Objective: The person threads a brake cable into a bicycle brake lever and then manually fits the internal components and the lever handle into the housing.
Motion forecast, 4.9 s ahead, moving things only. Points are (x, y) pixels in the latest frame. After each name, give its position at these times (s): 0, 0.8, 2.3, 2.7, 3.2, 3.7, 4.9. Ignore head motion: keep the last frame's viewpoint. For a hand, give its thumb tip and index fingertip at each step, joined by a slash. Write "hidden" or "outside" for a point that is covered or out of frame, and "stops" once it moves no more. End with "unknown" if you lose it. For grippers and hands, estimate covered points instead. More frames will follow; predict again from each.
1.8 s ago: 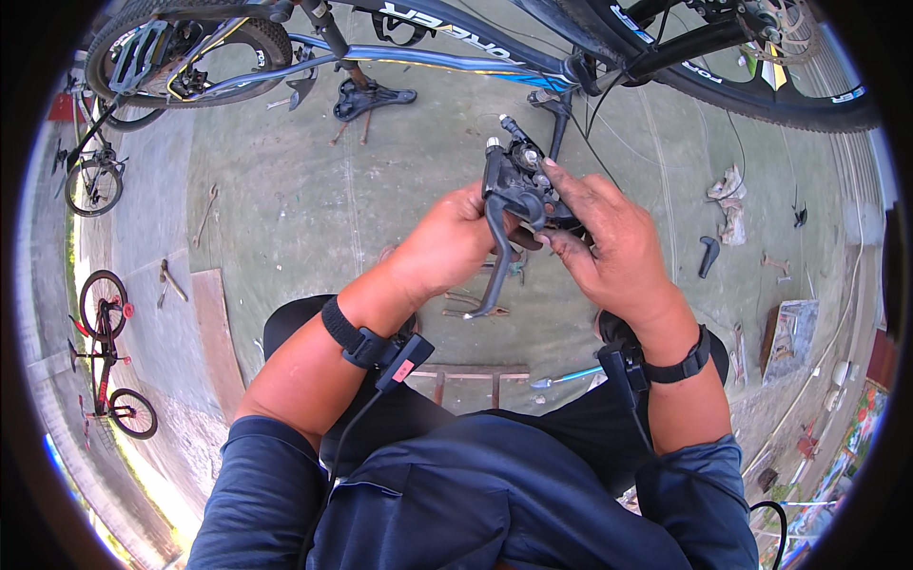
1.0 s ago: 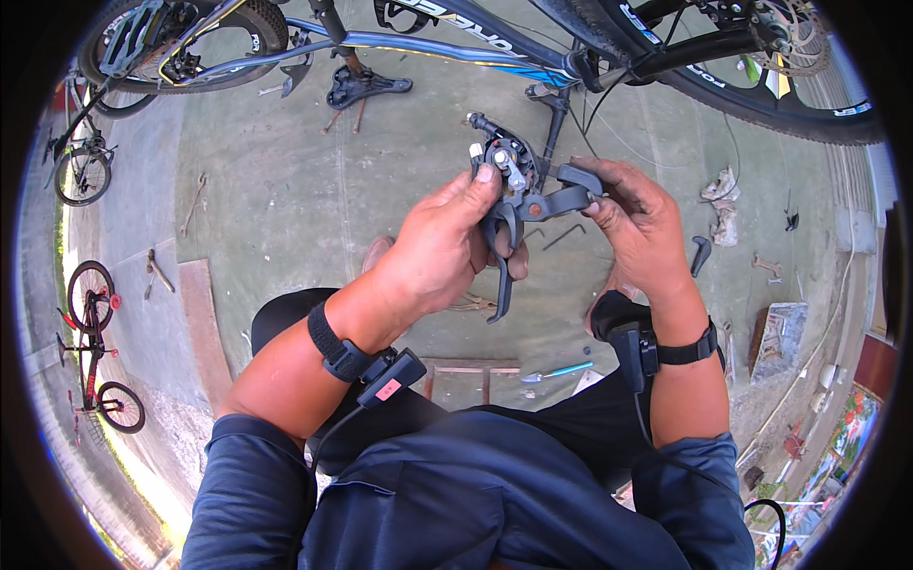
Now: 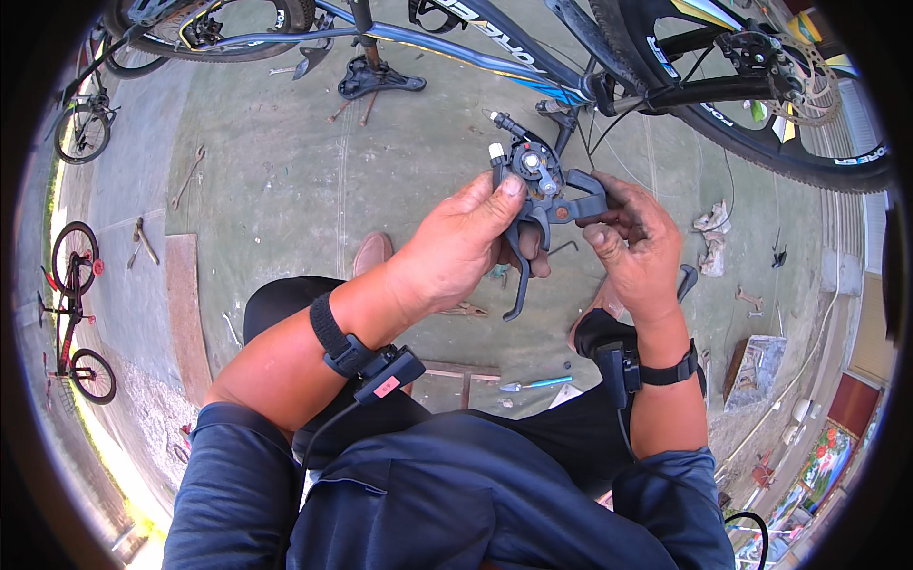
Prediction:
black brake lever and shifter assembly: (536, 192) (540, 187) (550, 198) (550, 193) (541, 172) (535, 170) (531, 168)
left hand: (510, 174)/(547, 192) (524, 181)/(544, 190) (557, 220)/(564, 218) (558, 219)/(560, 218) (547, 188)/(542, 217) (540, 178)/(535, 208) (530, 178)/(530, 218)
right hand: (588, 219)/(596, 179) (593, 205)/(582, 177) (576, 261)/(605, 138) (580, 246)/(606, 157) (570, 237)/(584, 168) (564, 229)/(577, 165) (560, 231)/(577, 179)

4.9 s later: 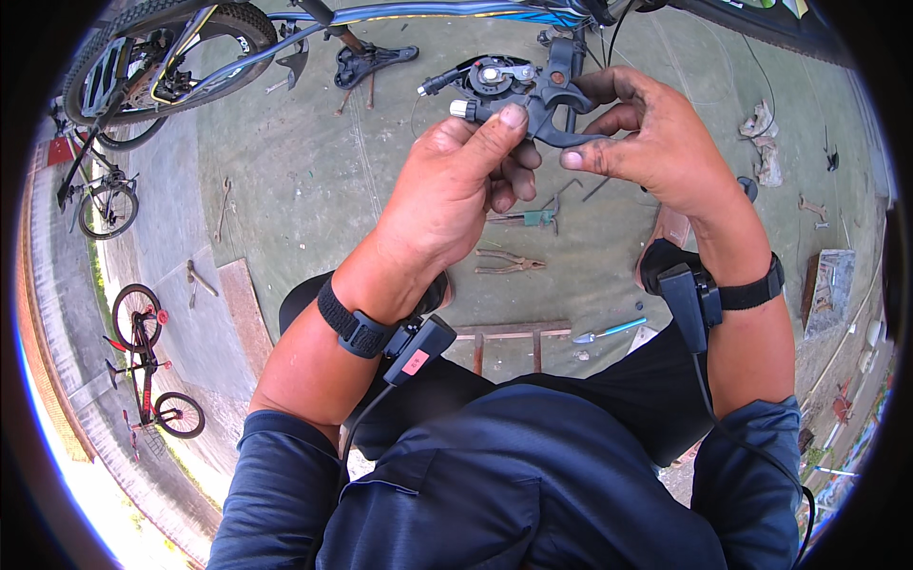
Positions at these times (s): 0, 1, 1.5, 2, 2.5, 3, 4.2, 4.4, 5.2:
left hand: (512, 104)/(531, 149) (516, 107)/(533, 145) (523, 119)/(531, 151) (508, 108)/(526, 146) (503, 106)/(520, 140) (508, 108)/(524, 147) stops
right hand: (571, 156)/(581, 94) (563, 161)/(580, 59) (569, 180)/(576, 52) (562, 164)/(573, 84) (557, 152)/(564, 117) (560, 161)/(575, 69) (560, 165)/(572, 89) stops

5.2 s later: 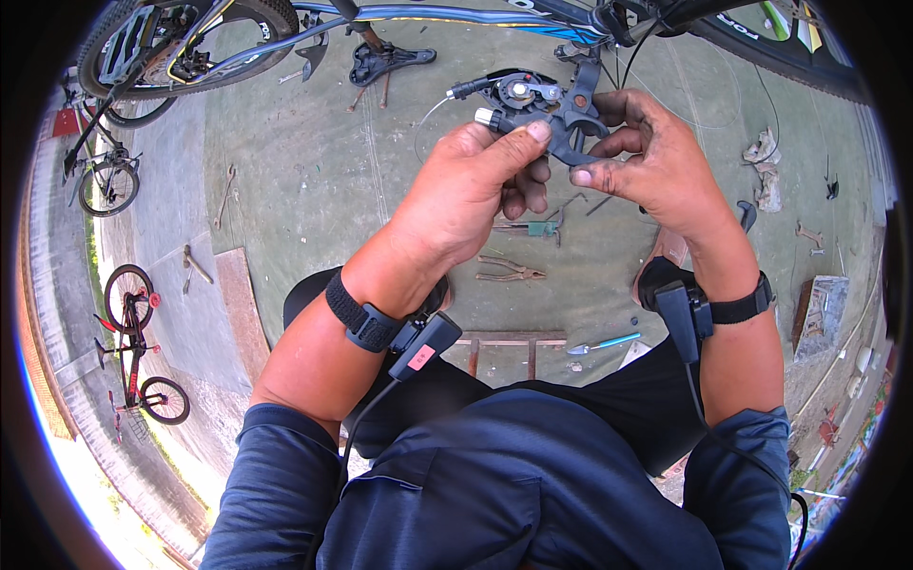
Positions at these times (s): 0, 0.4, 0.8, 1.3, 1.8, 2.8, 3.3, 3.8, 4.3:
black brake lever and shifter assembly: (541, 108) (538, 109) (548, 111) (556, 117) (559, 120) (557, 119) (555, 120) (554, 119) (561, 118)
left hand: (539, 120)/(546, 161) (536, 122)/(543, 162) (548, 127)/(550, 162) (561, 133)/(556, 169) (564, 141)/(564, 164) (562, 145)/(566, 133) (562, 149)/(563, 132) (562, 148)/(562, 129) (561, 148)/(557, 146)
right hand: (580, 179)/(593, 109) (583, 178)/(589, 114) (583, 182)/(598, 87) (598, 151)/(594, 82) (595, 156)/(597, 75) (600, 150)/(605, 65) (600, 158)/(605, 67) (598, 153)/(606, 66) (604, 141)/(603, 65)

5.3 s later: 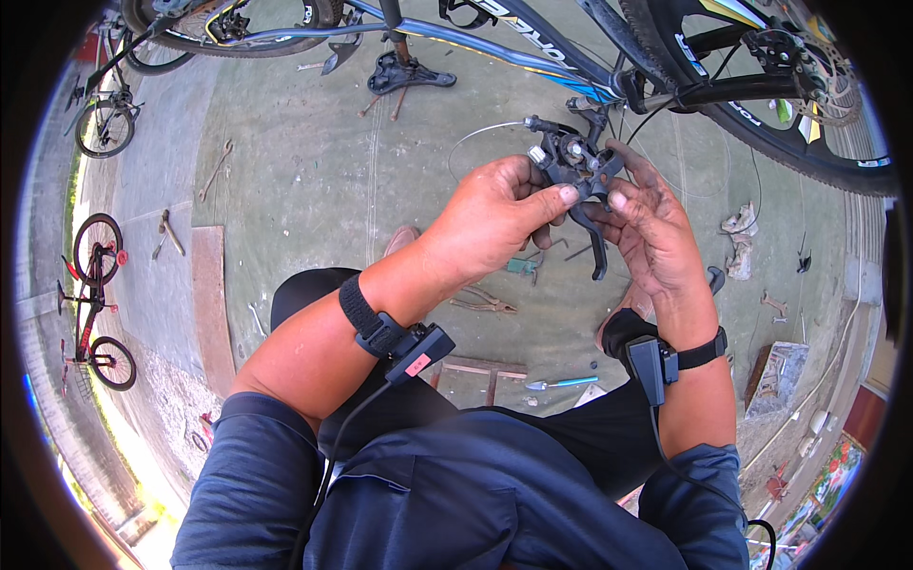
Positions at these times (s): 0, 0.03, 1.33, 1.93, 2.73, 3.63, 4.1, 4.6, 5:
black brake lever and shifter assembly: (578, 168) (578, 168) (591, 164) (588, 163) (586, 167) (573, 168) (573, 172) (570, 180) (578, 196)
left hand: (573, 192)/(557, 200) (573, 192)/(557, 200) (549, 161)/(551, 164) (536, 147)/(542, 156) (539, 146)/(539, 161) (558, 177)/(559, 190) (558, 182)/(558, 189) (554, 173)/(554, 189) (564, 186)/(558, 206)
right hand: (614, 194)/(611, 147) (614, 194)/(612, 146) (617, 192)/(630, 137) (620, 191)/(630, 137) (619, 190)/(625, 140) (616, 189)/(618, 146) (612, 191)/(619, 150) (598, 196)/(609, 176) (608, 225)/(603, 199)

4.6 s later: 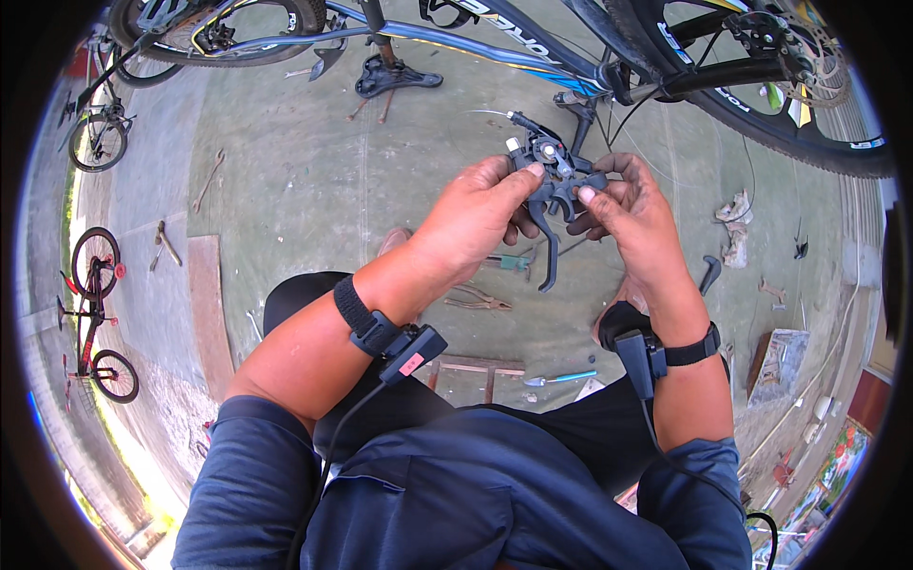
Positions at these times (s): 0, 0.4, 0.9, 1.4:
black brake lever and shifter assembly: (553, 174) (562, 190) (548, 185) (549, 191)
left hand: (537, 168)/(538, 184) (547, 180)/(544, 201) (555, 183)/(534, 197) (559, 224)/(531, 207)
right hand: (583, 189)/(594, 169) (594, 218)/(589, 192) (573, 231)/(573, 209) (568, 253)/(584, 238)

